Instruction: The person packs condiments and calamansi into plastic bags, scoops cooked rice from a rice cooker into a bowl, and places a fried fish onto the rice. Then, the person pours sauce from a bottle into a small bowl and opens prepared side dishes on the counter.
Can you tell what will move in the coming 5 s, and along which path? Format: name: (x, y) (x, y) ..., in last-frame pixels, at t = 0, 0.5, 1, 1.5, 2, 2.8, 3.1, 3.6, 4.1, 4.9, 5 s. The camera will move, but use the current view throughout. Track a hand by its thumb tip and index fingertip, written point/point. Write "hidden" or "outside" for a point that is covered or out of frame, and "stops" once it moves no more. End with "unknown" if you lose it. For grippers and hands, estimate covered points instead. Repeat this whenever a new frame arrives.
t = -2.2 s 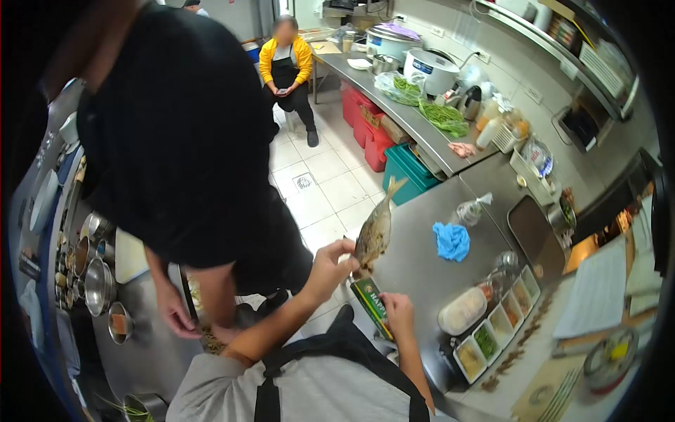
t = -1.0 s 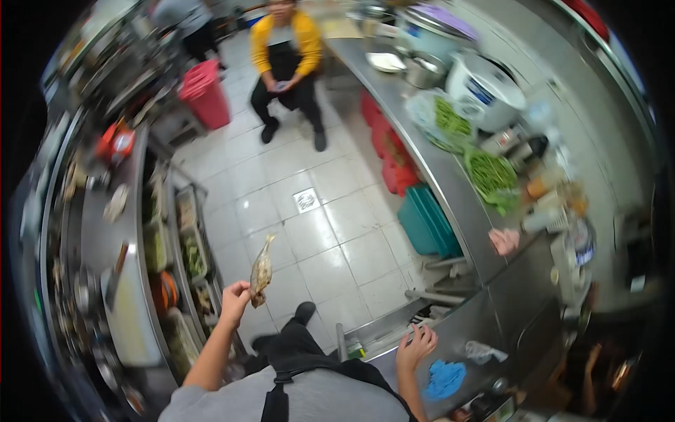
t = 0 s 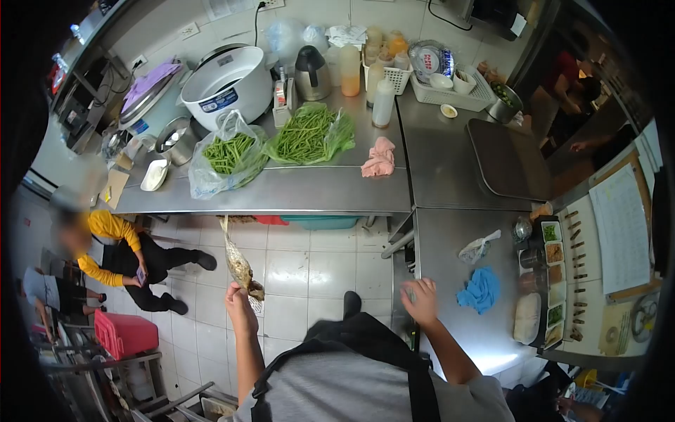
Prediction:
fried fish: (239, 266) (210, 199) (206, 163) (168, 188) (151, 172) stops
left hand: (243, 291)/(246, 285) (207, 212)/(205, 208) (197, 175)/(194, 172) (159, 194)/(159, 194) (140, 175)/(137, 175) (151, 163)/(147, 160) (149, 142)/(147, 138) (136, 153)/(140, 150) (145, 162)/(147, 158) (278, 124)/(281, 117) (295, 123)/(298, 116)
right hand: (404, 292)/(405, 286) (295, 229)/(299, 228) (295, 205)/(293, 206) (270, 200)/(272, 201) (253, 182)/(255, 186) (264, 153)/(269, 153) (249, 155)/(256, 158) (136, 96)/(140, 107) (69, 113)/(66, 130) (414, 85)/(417, 82) (428, 85)/(432, 81)

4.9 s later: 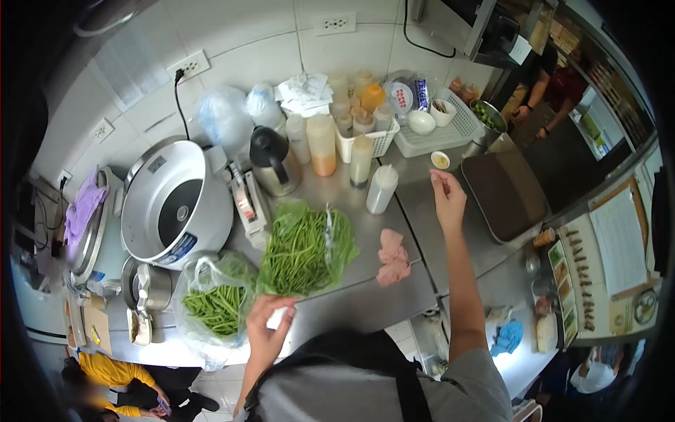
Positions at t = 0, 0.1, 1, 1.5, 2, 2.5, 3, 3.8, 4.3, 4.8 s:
small round white bowl: (421, 122) (421, 122) (417, 99) (210, 320) (140, 364) (150, 369) (144, 361) (169, 382) (177, 369) (189, 368)
squeeze bottle of orange sauce: (322, 145) (322, 145) (322, 145) (322, 145) (322, 145) (314, 147) (323, 100) (268, 287) (264, 299) (232, 305)
left hand: (290, 311)/(290, 301) (313, 306)/(313, 295) (297, 287)/(291, 272) (190, 318)/(197, 297) (130, 375)/(130, 364) (139, 383)/(142, 369) (139, 373)/(140, 356) (163, 392)/(164, 377) (170, 366)/(170, 354) (184, 355)/(178, 346)
right hand: (431, 179)/(432, 172) (434, 160)/(436, 151) (425, 113)/(427, 107) (247, 332)/(232, 334) (295, 147)/(319, 130) (296, 136)/(313, 102) (357, 80)/(371, 71) (251, 301)/(243, 259) (252, 333)/(243, 301) (229, 323)/(193, 324)

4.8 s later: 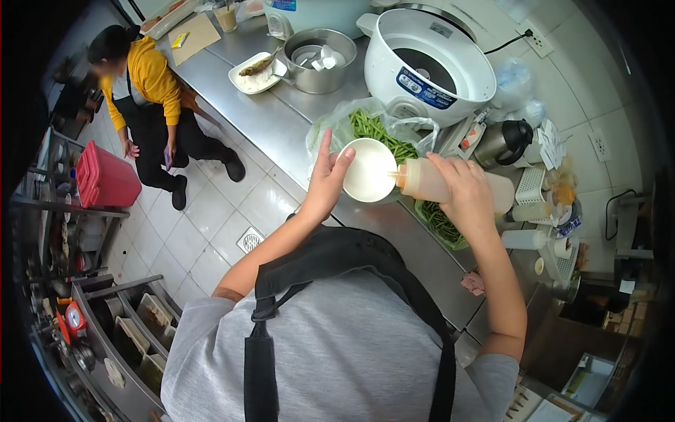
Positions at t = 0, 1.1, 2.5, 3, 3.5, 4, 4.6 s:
small round white bowl: (368, 170) (374, 175) (209, 70) (225, 60) stops
squeeze bottle of orange sauce: (454, 185) (460, 185) (511, 167) (511, 167) hidden hidden hidden
clear plastic wrap: hidden hidden (253, 6) (253, 6) (253, 6) (248, 6) (238, 19)
left hand: (350, 150)/(327, 134) (355, 154)/(339, 140) (191, 73)/(186, 79) (214, 58)/(210, 58) (224, 12)/outside (218, 8)/outside (222, 27)/(213, 22)
right hand: (447, 193)/(435, 156) (454, 187)/(441, 157) (529, 148)/(537, 148) (298, 39)/(297, 44) (224, 32)/(228, 26) (244, 11)/(245, 21) (242, 23)/(244, 32)

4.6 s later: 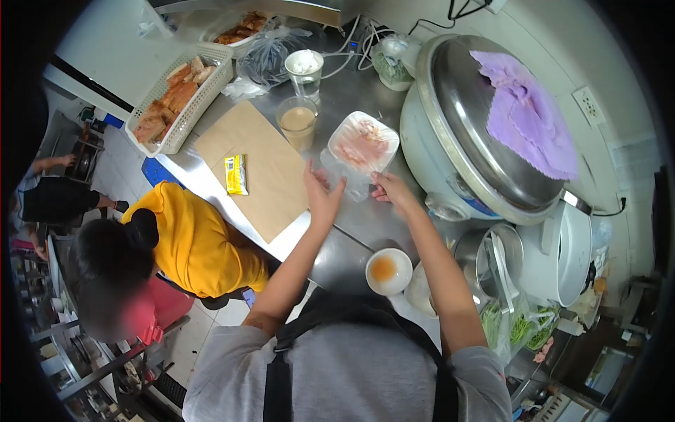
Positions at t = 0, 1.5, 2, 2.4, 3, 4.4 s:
white dish of chopped tomato salad: (363, 143) (376, 195) (379, 184) stops
clear plastic wrap: (355, 154) (372, 196) (379, 176) stops
left hand: (338, 179)/(312, 160) (331, 205)/(343, 187) (352, 194)/(350, 173) (348, 186)/(345, 177) (346, 185)/(346, 175) (351, 180)/(348, 164)
right hand: (372, 172)/(372, 183) (402, 222)/(395, 211) (401, 213)/(415, 180) (389, 203)/(402, 187) (405, 205)/(407, 195) (471, 322)/(476, 309)

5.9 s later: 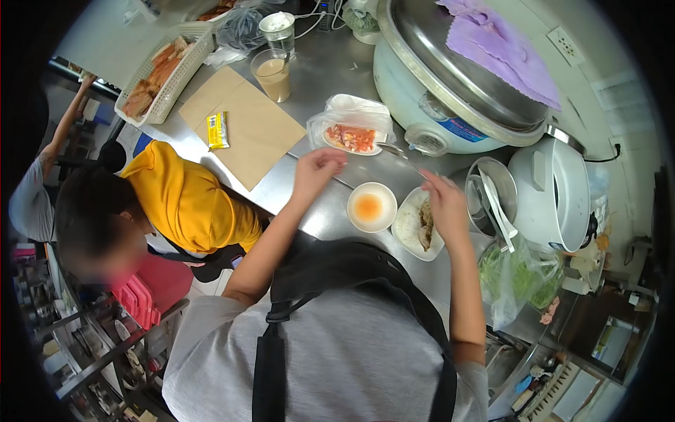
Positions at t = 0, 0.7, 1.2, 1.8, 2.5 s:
metal spoon: (402, 156) (374, 136) (377, 135) (377, 130) (361, 133)
left hand: (338, 163)/(345, 155) (318, 139)/(310, 132) (322, 171)/(322, 162) (324, 163)/(325, 159) (318, 125)/(320, 114)
right hand: (432, 188)/(424, 172) (390, 149)/(380, 138) (398, 144)/(390, 134) (403, 143)/(395, 137) (379, 140)/(372, 137)

